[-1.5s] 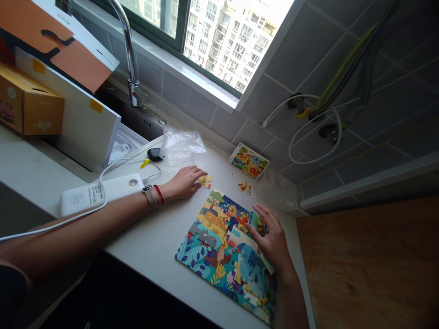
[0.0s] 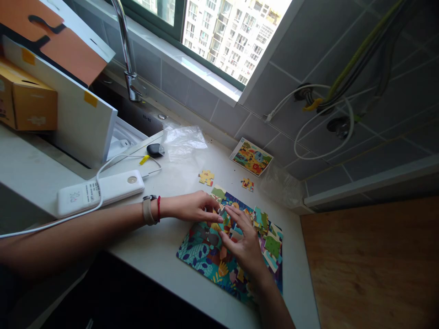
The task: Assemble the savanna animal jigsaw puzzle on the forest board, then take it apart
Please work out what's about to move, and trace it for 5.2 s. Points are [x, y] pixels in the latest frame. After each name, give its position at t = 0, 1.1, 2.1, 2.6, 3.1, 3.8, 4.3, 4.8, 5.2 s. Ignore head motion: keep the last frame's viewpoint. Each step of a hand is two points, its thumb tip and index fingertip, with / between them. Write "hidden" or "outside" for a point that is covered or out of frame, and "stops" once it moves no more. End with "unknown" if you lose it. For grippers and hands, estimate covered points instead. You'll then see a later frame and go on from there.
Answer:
teal and green foliage puzzle piece: [226, 219] [216, 229] [273, 213] hidden hidden [273, 216] stops
green treetop and sky puzzle piece: [261, 219] [261, 219] [261, 219] [263, 219] [264, 220] [224, 231] [212, 234] [211, 234] [233, 226]
left hand: [223, 221]/[215, 222] [222, 215]/[207, 221] [223, 200]/[220, 212] [222, 197]/[218, 210] [222, 197]/[218, 209] [223, 207]/[213, 216] [221, 210]/[206, 215] stops
right hand: [223, 230]/[222, 208] [224, 228]/[222, 216] [280, 214]/[282, 213] [263, 222]/[263, 209] [263, 223]/[264, 210] [228, 226]/[229, 220] [221, 232]/[220, 222] [212, 250]/[212, 224] [235, 236]/[235, 216]

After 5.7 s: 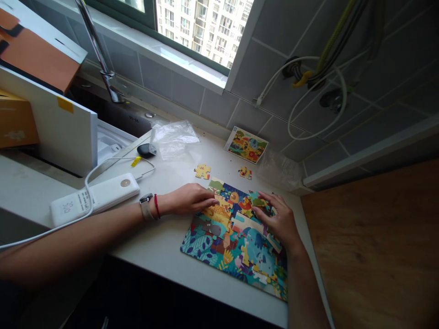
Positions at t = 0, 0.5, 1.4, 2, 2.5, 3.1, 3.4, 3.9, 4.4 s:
left hand: [218, 202]/[204, 208] [217, 203]/[204, 209] [218, 207]/[205, 213] [219, 209]/[210, 215] [237, 215]/[242, 213] [244, 209]/[257, 207] [237, 208]/[252, 200] [237, 205]/[246, 201] [248, 193]/[240, 193]
right hand: [256, 206]/[257, 194] [253, 216]/[256, 196] [243, 242]/[242, 219] [254, 215]/[255, 210] [248, 216]/[253, 194] [255, 208]/[255, 198] [263, 199]/[261, 192] stops

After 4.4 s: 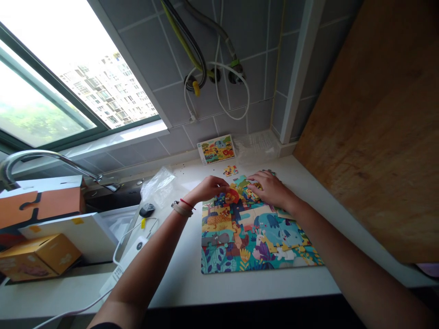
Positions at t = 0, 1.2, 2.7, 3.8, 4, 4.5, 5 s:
red lion head puzzle piece: [232, 196] [269, 165] [267, 185] [281, 198] [281, 190] [276, 189] [267, 182]
lion chest and paws puzzle piece: hidden hidden [237, 169] [237, 172] [243, 177] [238, 183] [258, 187]
left hand: [231, 189]/[228, 193] [246, 236]/[249, 227] [243, 174]/[236, 169] [236, 168]/[235, 177] [242, 177]/[236, 183] [238, 188]/[238, 174] [259, 194]/[253, 197]
right hand: [249, 185]/[246, 180] [270, 159]/[273, 155] [260, 176]/[264, 176] [260, 187]/[261, 183] [261, 179]/[263, 177] [260, 176]/[264, 172] [261, 172]/[266, 170]

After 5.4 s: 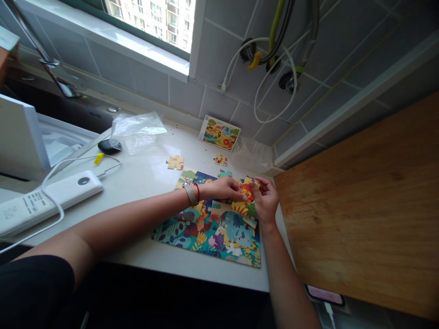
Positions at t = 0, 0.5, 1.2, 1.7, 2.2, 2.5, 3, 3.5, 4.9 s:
red lion head puzzle piece: [250, 187] [248, 187] [246, 178] [246, 179] [246, 178] [252, 177] [257, 176] [244, 181] [250, 179]
lion chest and paws puzzle piece: [241, 203] [241, 206] [238, 194] [238, 195] [238, 195] [246, 193] [249, 192] [242, 197] [245, 196]
joined blue elephant puzzle section: [233, 228] [233, 228] [233, 228] [233, 228] [233, 228] [233, 228] [232, 227] [229, 235] [231, 209]
left hand: [251, 201]/[232, 199] [252, 202]/[232, 198] [251, 188]/[230, 189] [247, 191]/[231, 191] [248, 193]/[231, 191] [239, 195]/[235, 184] [246, 277]/[250, 237] [240, 293]/[250, 251] [237, 223]/[245, 216]
right hand: [250, 182]/[254, 179] [249, 182]/[253, 179] [245, 184]/[244, 185] [245, 184]/[243, 187] [245, 183]/[244, 186] [252, 181]/[251, 186] [257, 180]/[255, 183] [246, 185]/[243, 186] [251, 183]/[247, 183]

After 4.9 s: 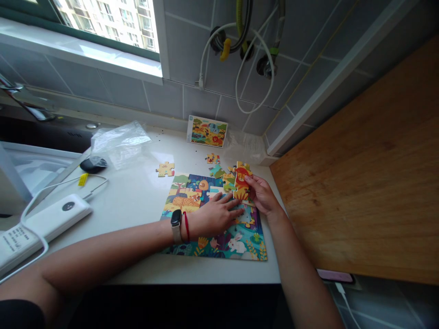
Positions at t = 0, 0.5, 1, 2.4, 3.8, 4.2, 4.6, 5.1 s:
red lion head puzzle piece: [243, 174] [251, 169] [242, 181] [241, 192] [244, 194] [239, 193] stops
lion chest and paws puzzle piece: [241, 191] [247, 186] [244, 201] [242, 210] stops
joined blue elephant puzzle section: [228, 207] [229, 214] [226, 227] [223, 226] [228, 226] stops
green tree puzzle piece: [248, 204] [248, 204] [248, 204] [248, 204] [248, 204] [249, 188] [251, 175] [251, 176]
left hand: [237, 220]/[244, 211] [234, 234]/[245, 222] [233, 249]/[243, 235] [229, 241]/[230, 233] [235, 236]/[242, 216] stops
right hand: [244, 177]/[242, 178] [252, 173]/[250, 173] [244, 186]/[243, 188] [243, 195]/[248, 189] [244, 198]/[244, 196] [236, 179]/[237, 170] [246, 174]/[244, 170] [229, 179]/[226, 175]

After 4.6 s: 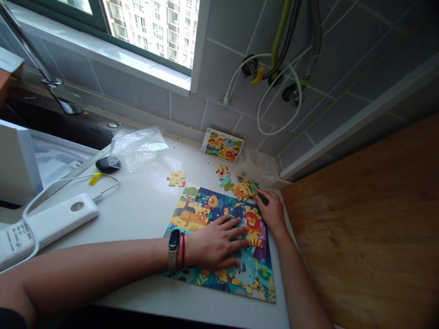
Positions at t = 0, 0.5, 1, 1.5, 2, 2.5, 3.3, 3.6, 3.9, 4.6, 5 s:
orange and yellow puzzle piece: [241, 191] [243, 190] [239, 198] [242, 204] [246, 209] [262, 226] [271, 231] [270, 242] [268, 240] [271, 241] [270, 244]
right hand: [257, 195]/[254, 191] [239, 198]/[236, 193] [241, 205]/[237, 204] [245, 205]/[244, 199] [247, 205]/[252, 201] [263, 229]/[260, 213] [271, 228]/[274, 225] [270, 239]/[273, 235] [268, 239]/[273, 235] [271, 237]/[274, 233] [268, 235]/[267, 233]

